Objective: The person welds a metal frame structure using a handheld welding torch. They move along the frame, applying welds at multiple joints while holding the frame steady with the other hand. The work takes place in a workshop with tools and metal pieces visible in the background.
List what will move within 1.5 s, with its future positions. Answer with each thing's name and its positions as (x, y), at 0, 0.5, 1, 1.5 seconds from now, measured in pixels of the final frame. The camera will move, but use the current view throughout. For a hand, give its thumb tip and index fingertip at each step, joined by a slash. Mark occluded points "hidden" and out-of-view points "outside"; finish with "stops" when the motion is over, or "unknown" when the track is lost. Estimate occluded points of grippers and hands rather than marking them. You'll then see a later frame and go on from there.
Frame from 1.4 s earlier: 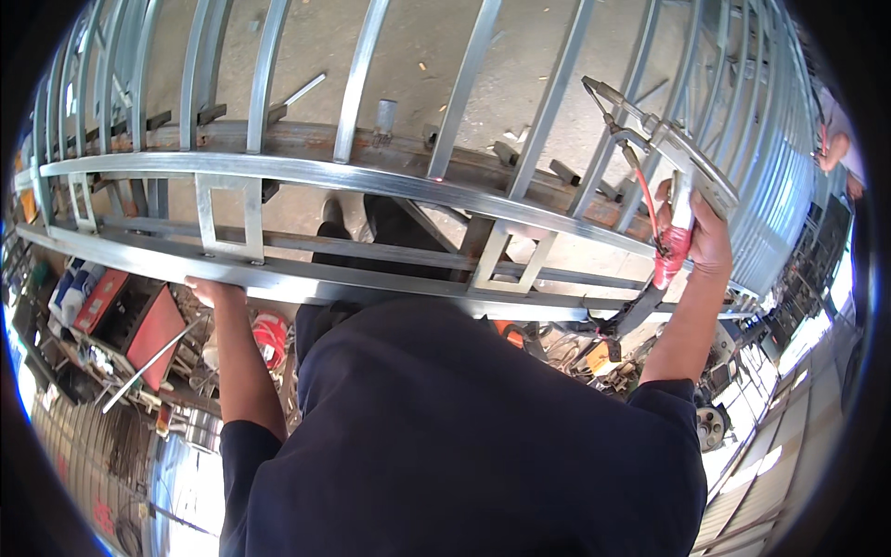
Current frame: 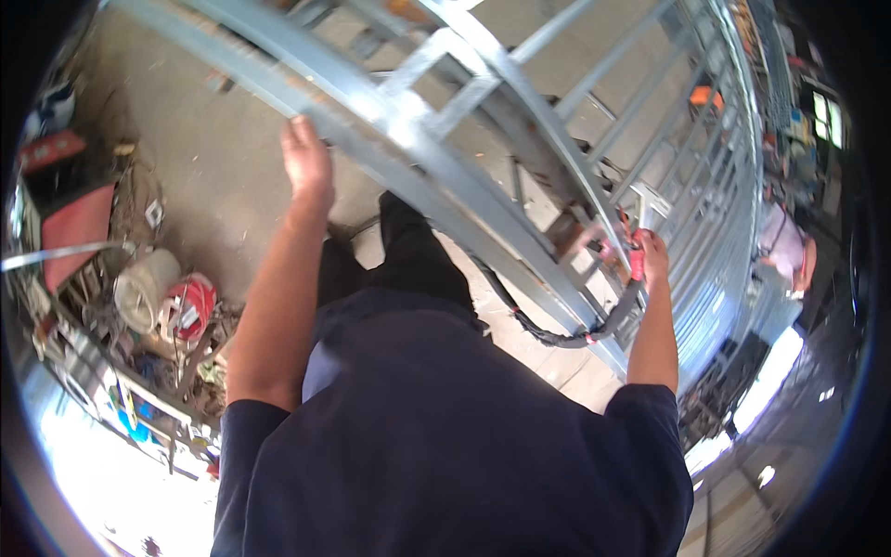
handheld welding torch with red-taped handle: (645, 233) (610, 273) hidden hidden
left hand: (306, 118)/(311, 121) (269, 305)/(272, 301) (267, 349)/(275, 344) (227, 444)/(234, 450)
right hand: (644, 235)/(643, 233) (471, 186)/(479, 168) (274, 200)/(277, 193) (196, 235)/(202, 227)

